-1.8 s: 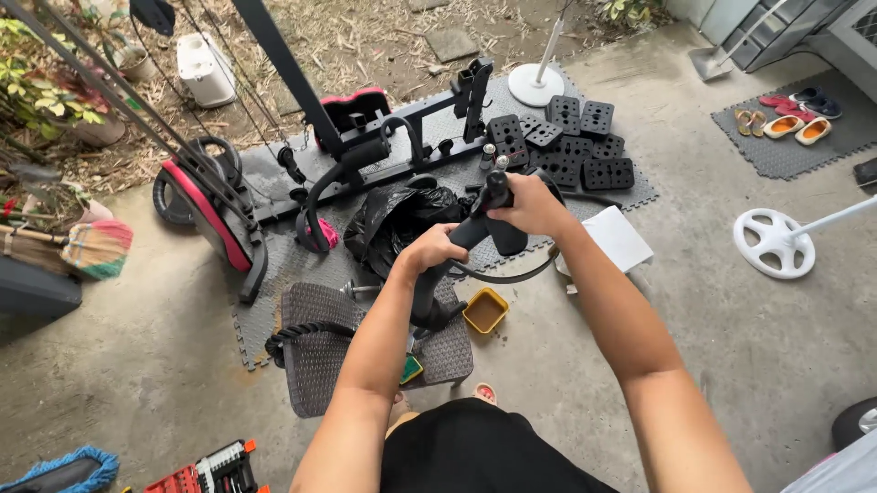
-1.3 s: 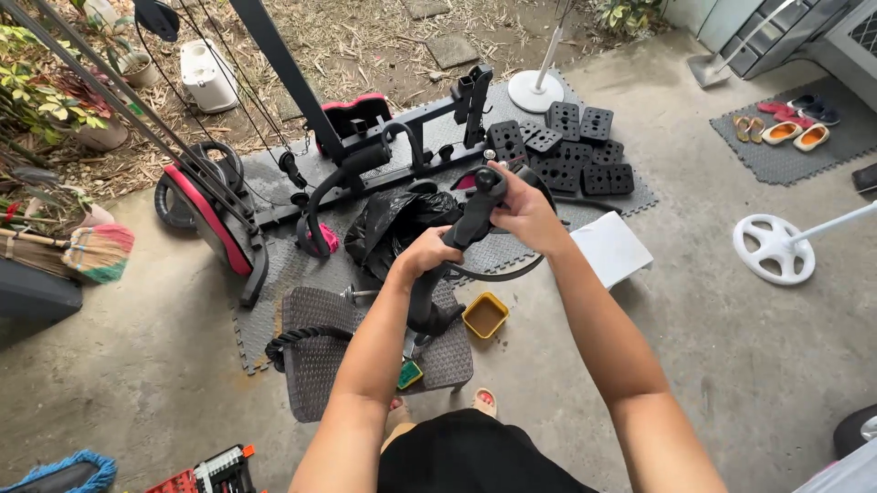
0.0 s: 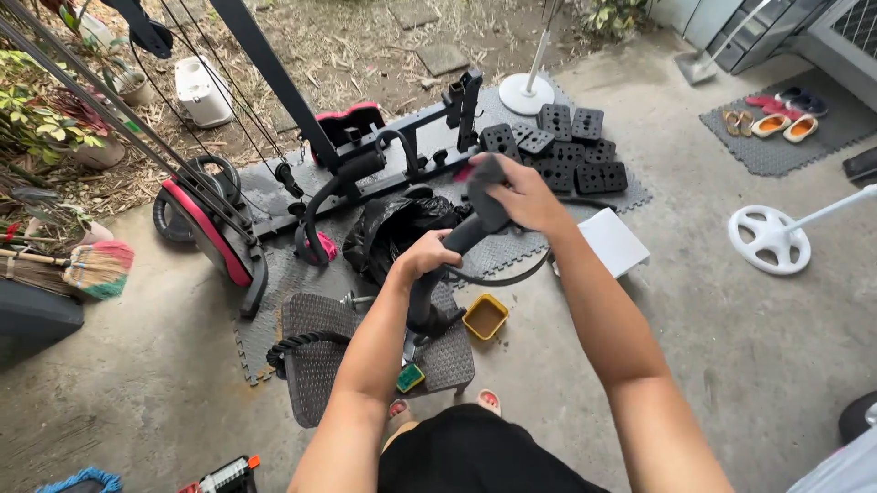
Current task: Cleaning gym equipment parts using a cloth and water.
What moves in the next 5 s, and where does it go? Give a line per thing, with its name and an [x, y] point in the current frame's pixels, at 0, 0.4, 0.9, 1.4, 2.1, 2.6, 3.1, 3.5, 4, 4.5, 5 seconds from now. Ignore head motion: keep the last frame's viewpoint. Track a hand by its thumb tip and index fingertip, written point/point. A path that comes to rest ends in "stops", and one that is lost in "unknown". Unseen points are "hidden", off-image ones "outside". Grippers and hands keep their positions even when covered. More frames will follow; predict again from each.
black curved gym press arm with ring: [463, 236] [457, 225] [460, 223] [376, 176] [159, 170] [222, 180] [321, 178] [357, 171] stops
maroon and dark gray cloth: [486, 185] [533, 144] [503, 339] [432, 274] [247, 206] [252, 203] [267, 199] [317, 173] [324, 169] stops
left hand: [459, 263]/[464, 243] [460, 255]/[457, 243] [468, 239]/[470, 237] [378, 195]/[385, 192] [93, 156]/[102, 153] [183, 163]/[188, 162] [285, 139]/[292, 149] [324, 134]/[323, 132] [330, 128]/[332, 133] [334, 140]/[331, 140] [336, 151]/[333, 145]
right hand: [486, 186]/[475, 164] [540, 140]/[540, 124] [486, 319]/[495, 296] [425, 273]/[435, 237] [240, 205]/[243, 177] [242, 187]/[254, 173] [262, 181]/[288, 176] [312, 149]/[333, 151] [331, 145]/[343, 146] [321, 140]/[337, 142] [324, 149]/[347, 145]

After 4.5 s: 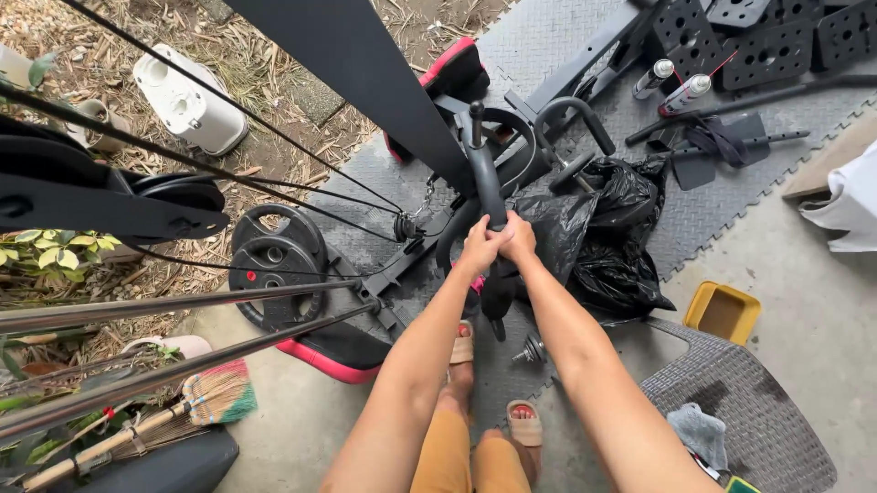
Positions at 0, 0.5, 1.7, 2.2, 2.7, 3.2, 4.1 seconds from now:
maroon and dark gray cloth: [499, 271] [500, 268] outside outside outside outside outside
left hand: [512, 230]/[485, 214] [514, 240]/[486, 218] outside outside outside outside outside
right hand: [482, 232]/[500, 218] [486, 239]/[510, 210] outside outside outside outside outside

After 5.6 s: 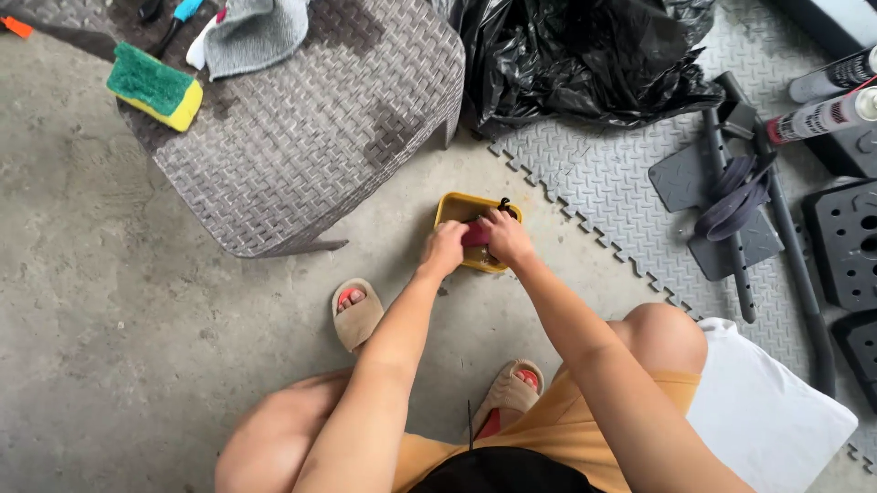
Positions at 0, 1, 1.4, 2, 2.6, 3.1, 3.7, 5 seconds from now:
maroon and dark gray cloth: [477, 233] [487, 246] [470, 249] [475, 241] [475, 258] [467, 261] [463, 260] [478, 250]
left hand: [456, 241]/[467, 228] [467, 242]/[468, 232] [459, 258]/[467, 256] [460, 255]/[463, 241] [467, 266]/[465, 248] [469, 260]/[470, 245] [451, 251]/[450, 235] [498, 251]/[485, 241]
right hand: [491, 234]/[480, 221] [495, 244]/[491, 232] [484, 271]/[480, 258] [489, 253]/[487, 250] [481, 249]/[478, 241] [465, 263]/[464, 244] [484, 261]/[478, 247] [495, 232]/[474, 237]

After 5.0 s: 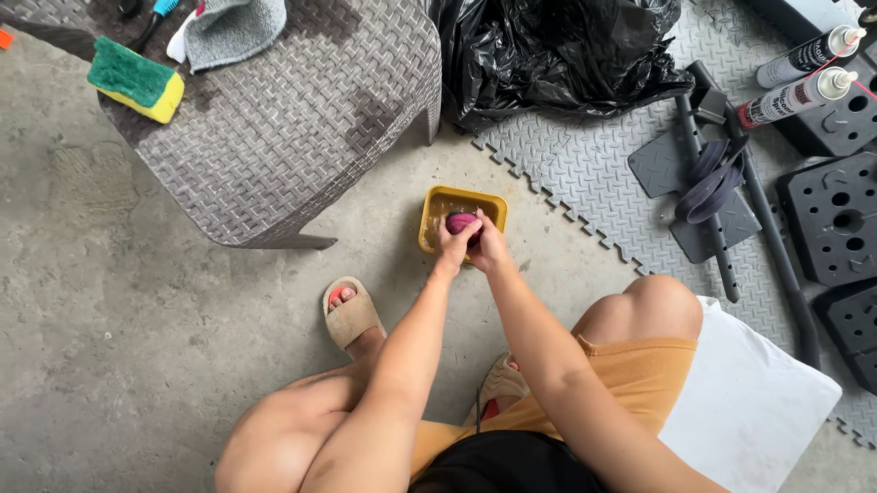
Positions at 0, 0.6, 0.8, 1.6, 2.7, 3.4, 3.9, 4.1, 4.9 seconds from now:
maroon and dark gray cloth: [463, 225] [463, 223] [458, 222] [462, 229] [459, 234] [548, 226] [667, 263] [679, 248] [634, 184]
dark purple-gray strap: [710, 181] [710, 181] [710, 181] [710, 181] [710, 181] [710, 181] [710, 181] [710, 181] [676, 160]
left hand: [482, 221]/[469, 214] [473, 224]/[477, 212] [470, 216]/[472, 211] [439, 197]/[454, 216] [436, 195]/[451, 215] [546, 216]/[539, 205] [601, 241]/[589, 223] [597, 242]/[585, 227] [586, 231]/[562, 192]
right hand: [479, 207]/[459, 213] [455, 252]/[453, 236] [452, 249]/[457, 235] [461, 234]/[463, 234] [462, 239]/[463, 243] [544, 241]/[542, 233] [661, 266]/[663, 262] [676, 248]/[675, 241] [634, 203]/[645, 158]

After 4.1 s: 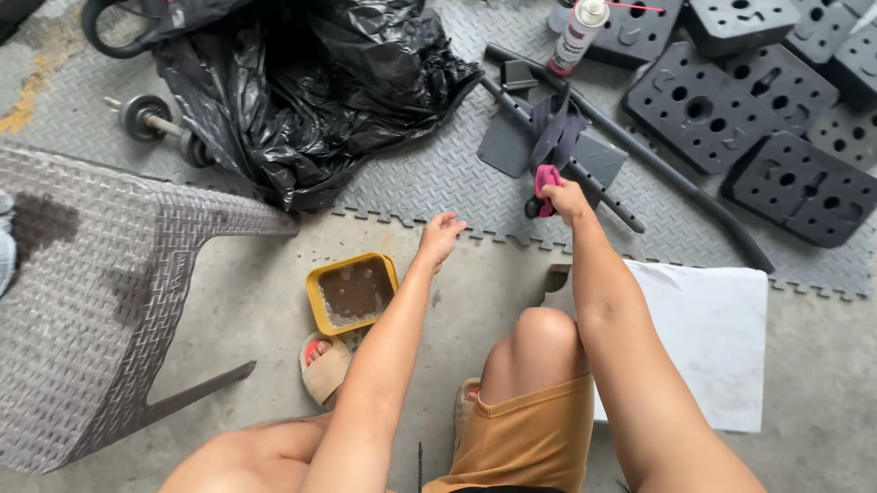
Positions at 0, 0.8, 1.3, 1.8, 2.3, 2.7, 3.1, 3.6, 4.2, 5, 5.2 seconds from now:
maroon and dark gray cloth: [544, 190] [429, 171] [462, 142] [544, 225] [615, 148] [633, 117] hidden hidden hidden hidden hidden
straight metal bar with holes: [565, 156] [565, 156] [565, 156] [512, 200] [606, 153] [558, 67] hidden hidden hidden hidden hidden
dark purple-gray strap: [555, 133] [442, 138] [397, 136] [386, 141] [356, 113] [356, 113] hidden hidden hidden hidden hidden
left hand: [465, 224]/[455, 214] [449, 219]/[417, 195] [437, 161]/[445, 166] [398, 131]/[407, 141] [441, 163]/[427, 158] [456, 95]/[444, 90] unknown
right hand: [540, 191]/[539, 185] [437, 187]/[426, 146] [467, 160]/[457, 111] [537, 243]/[547, 214] [625, 160]/[626, 141] [614, 140]/[631, 103] unknown

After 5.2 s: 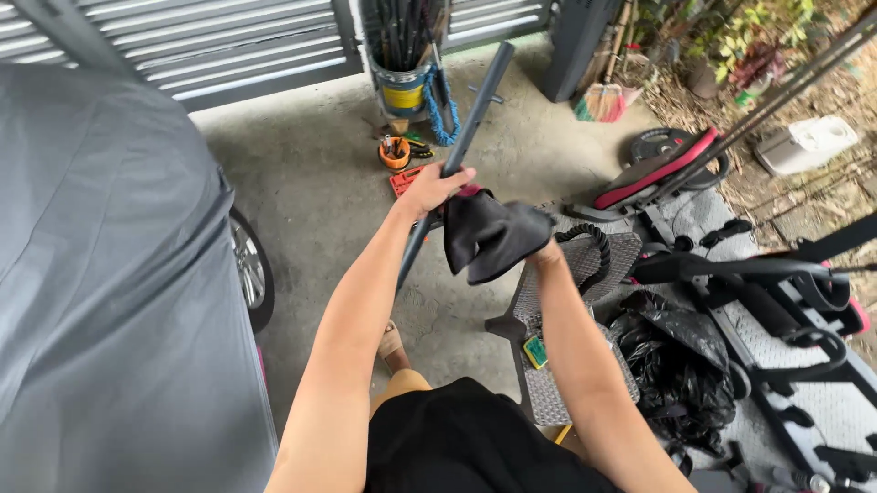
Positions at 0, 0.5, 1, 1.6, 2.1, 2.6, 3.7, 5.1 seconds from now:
maroon and dark gray cloth: [491, 236] [490, 91] [532, 60] [622, 9] outside outside outside outside
straight metal bar with holes: [454, 164] [446, 113] [494, 43] outside outside outside outside outside
left hand: [474, 175]/[472, 180] [449, 115]/[445, 142] [490, 64]/[478, 81] [557, 7]/[538, 29] outside outside outside outside
right hand: [508, 226]/[501, 215] [505, 74]/[503, 67] [539, 49]/[544, 41] outside outside outside outside outside

